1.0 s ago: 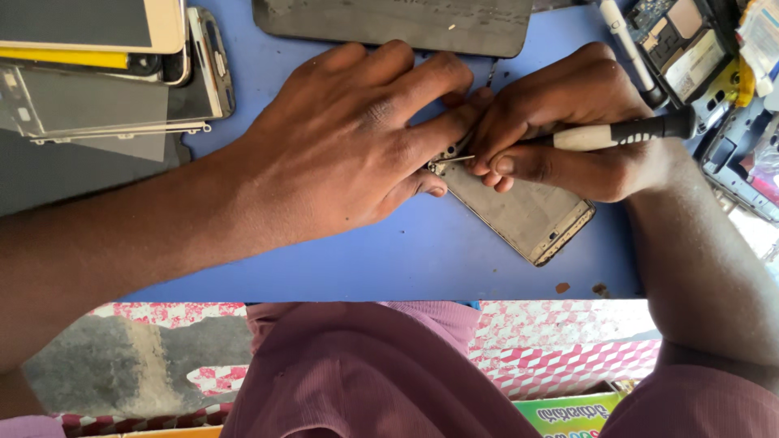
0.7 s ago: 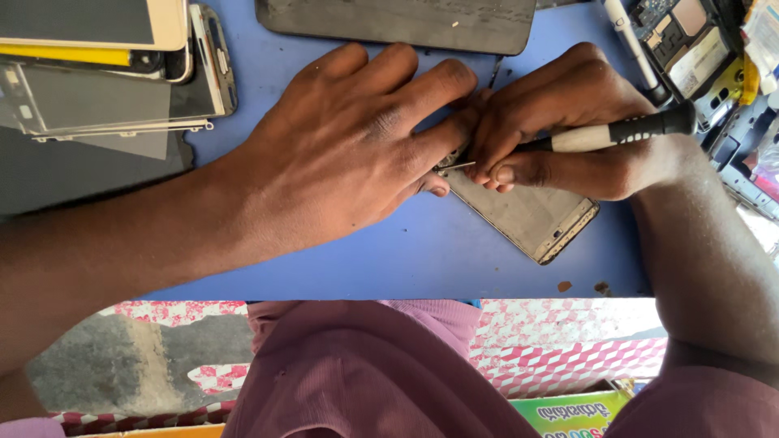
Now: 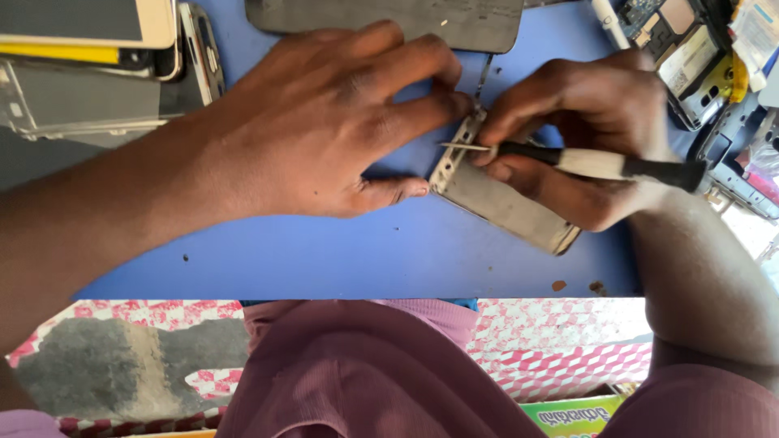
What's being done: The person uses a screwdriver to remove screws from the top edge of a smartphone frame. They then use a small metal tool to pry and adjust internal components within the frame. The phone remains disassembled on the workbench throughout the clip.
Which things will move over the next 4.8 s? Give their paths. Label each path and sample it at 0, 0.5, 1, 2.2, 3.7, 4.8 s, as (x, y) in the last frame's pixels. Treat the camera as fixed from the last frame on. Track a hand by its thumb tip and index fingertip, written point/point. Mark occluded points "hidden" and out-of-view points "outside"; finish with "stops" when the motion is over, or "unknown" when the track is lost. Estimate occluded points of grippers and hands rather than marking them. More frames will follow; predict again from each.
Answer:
gold and grey smartphone frame: (511, 183) (525, 181) (508, 147) (505, 149) (475, 159) (473, 153)
black and white screwdriver: (578, 162) (634, 147) (582, 172) (579, 159) (554, 162) (574, 88)
left hand: (412, 199)/(443, 114) (431, 238)/(472, 110) (421, 195)/(449, 77) (420, 204)/(454, 88) (400, 119)/(484, 70) (433, 174)/(468, 39)
right hand: (493, 162)/(500, 136) (540, 155)/(539, 139) (507, 176)/(503, 152) (504, 191)/(490, 169) (513, 216)/(474, 145) (579, 115)/(561, 81)

